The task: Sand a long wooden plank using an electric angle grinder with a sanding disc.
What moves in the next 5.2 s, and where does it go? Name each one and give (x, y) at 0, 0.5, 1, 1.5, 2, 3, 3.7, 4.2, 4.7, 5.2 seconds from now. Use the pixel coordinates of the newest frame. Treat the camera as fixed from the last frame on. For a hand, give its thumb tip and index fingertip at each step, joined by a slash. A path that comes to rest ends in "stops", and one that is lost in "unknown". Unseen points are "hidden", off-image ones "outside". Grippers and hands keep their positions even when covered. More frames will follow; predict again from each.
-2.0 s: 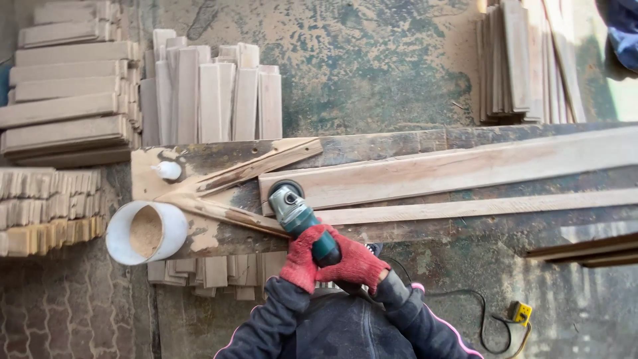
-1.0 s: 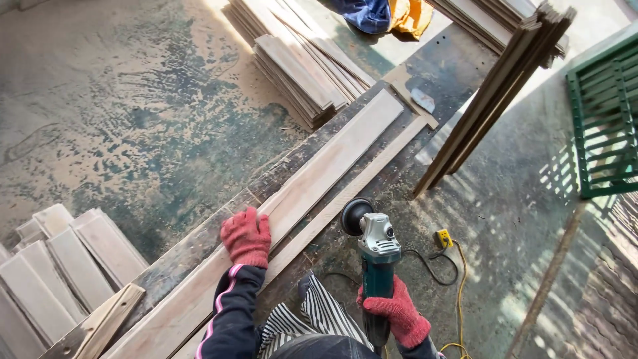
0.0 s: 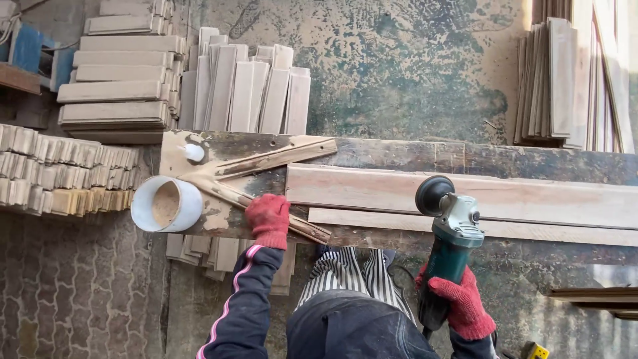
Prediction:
teal angle grinder: (452, 244) (389, 225) (411, 225) (401, 221) (375, 216) (317, 210) (390, 211) (468, 224) (364, 207) (355, 209)
left hand: (289, 203)/(284, 205) (407, 245)/(402, 228) (429, 248)/(421, 231) (417, 243)/(411, 228) (388, 234)/(385, 221) (331, 224)/(331, 216) (408, 226)/(406, 221) (483, 254)/(474, 237) (380, 233)/(377, 219) (372, 236)/(370, 221)
right hand: (434, 286)/(433, 265) (385, 272)/(387, 250) (400, 285)/(409, 264) (388, 278)/(400, 259) (367, 273)/(378, 255) (323, 269)/(330, 242) (388, 269)/(396, 247) (452, 272)/(457, 261) (362, 261)/(369, 237) (352, 262)/(358, 246)

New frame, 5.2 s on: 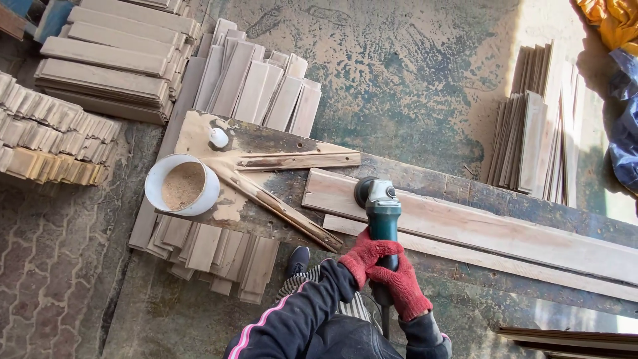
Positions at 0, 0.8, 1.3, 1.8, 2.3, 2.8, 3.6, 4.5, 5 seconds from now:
teal angle grinder: (382, 220) (376, 222) (405, 225) (511, 262) (463, 255) (365, 232) (329, 225) (328, 212) (397, 228)
left hand: (396, 250)/(391, 234) (389, 251)/(387, 239) (415, 248)/(403, 235) (528, 289)/(516, 275) (478, 288)/(469, 270) (379, 262)/(377, 247) (349, 253)/(349, 244) (347, 228)/(339, 222) (411, 255)/(405, 242)
right hand: (373, 272)/(379, 257) (365, 277)/(374, 248) (388, 274)/(399, 251) (485, 301)/(486, 290) (443, 306)/(447, 289) (360, 293)/(365, 257) (331, 286)/(334, 251) (312, 269)/(327, 245) (383, 278)/(387, 268)

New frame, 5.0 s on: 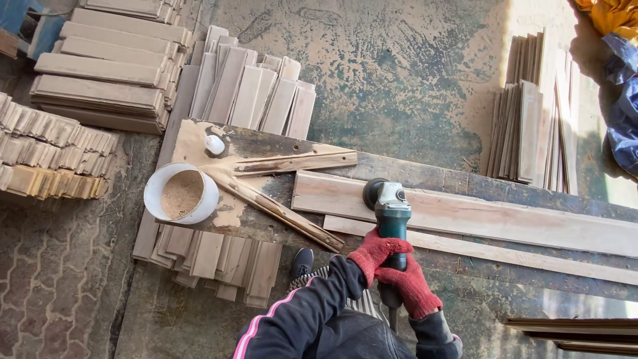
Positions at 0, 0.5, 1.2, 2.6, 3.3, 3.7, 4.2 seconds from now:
teal angle grinder: (392, 223) (323, 214) (321, 222) (370, 230) (344, 232) (367, 237) (332, 229)
left hand: (407, 249)/(401, 236) (341, 230)/(330, 222) (347, 239)/(338, 234) (393, 246)/(377, 238) (362, 253)/(365, 249) (387, 262)/(380, 254) (359, 244)/(351, 240)
right hand: (381, 273)/(384, 263) (312, 272)/(324, 248) (312, 282)/(326, 256) (359, 286)/(370, 255) (350, 291)/(349, 256) (364, 298)/(370, 269) (326, 290)/(336, 255)

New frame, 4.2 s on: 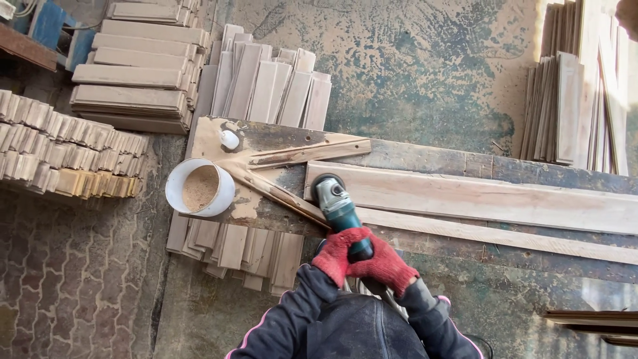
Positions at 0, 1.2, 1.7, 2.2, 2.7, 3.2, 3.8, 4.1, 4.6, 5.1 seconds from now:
teal angle grinder: (341, 214) (359, 196) (370, 198) (374, 207) (382, 205) (521, 277) (511, 245) (443, 215) (437, 212) (503, 224)
left hand: (369, 229)/(362, 226) (381, 210)/(366, 205) (388, 217)/(387, 216) (394, 228)/(391, 224) (394, 243)/(397, 213) (437, 183)/(432, 167) (470, 200)/(459, 173) (465, 241)/(458, 224) (459, 229)/(452, 221) (529, 241)/(515, 228)
right hand: (335, 274)/(346, 240) (352, 250)/(364, 230) (370, 253)/(373, 234) (376, 265)/(377, 241) (386, 254)/(380, 219) (488, 304)/(499, 280) (486, 281)/(492, 258) (437, 267)/(438, 241) (433, 265)/(434, 239) (483, 270)/(486, 256)

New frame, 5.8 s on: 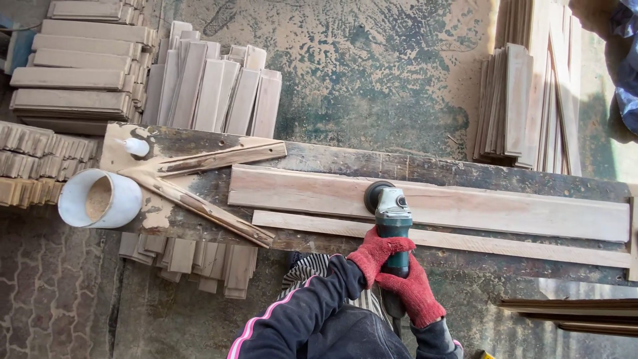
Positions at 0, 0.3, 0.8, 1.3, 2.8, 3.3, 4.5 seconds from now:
teal angle grinder: (393, 227) (338, 227) (348, 232) (335, 231) (305, 215) (355, 202) (371, 207)
long wide wooden plank: (429, 204) (429, 204) (429, 204) (429, 204) (429, 204) (429, 204) (393, 195)
left hand: (409, 247)/(403, 233) (353, 244)/(350, 235) (360, 252)/(358, 237) (346, 249)/(345, 238) (320, 230)/(324, 225) (291, 191)/(290, 180) (314, 172)/(314, 161)
right hand: (379, 278)/(388, 257) (335, 285)/(343, 256) (338, 288)/(349, 264) (328, 288)/(339, 263) (305, 264)/(310, 242) (329, 230)/(348, 215) (350, 238)/(366, 218)

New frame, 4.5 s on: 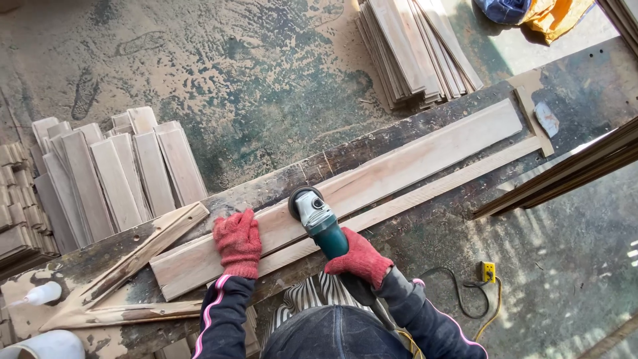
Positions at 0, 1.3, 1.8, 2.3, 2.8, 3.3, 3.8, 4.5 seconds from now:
teal angle grinder: (325, 230) (370, 211) (330, 234) (408, 211) (332, 250) (385, 218) (349, 236) (351, 233)
left hand: (258, 220)/(252, 209) (246, 225)/(238, 218) stops
right hand: (319, 273)/(326, 241) (350, 243)/(362, 220) (321, 277)/(328, 243) (383, 241)/(398, 220) (330, 295)/(334, 253) (368, 254)/(380, 230) (335, 279)/(342, 244) (340, 277)/(349, 244)

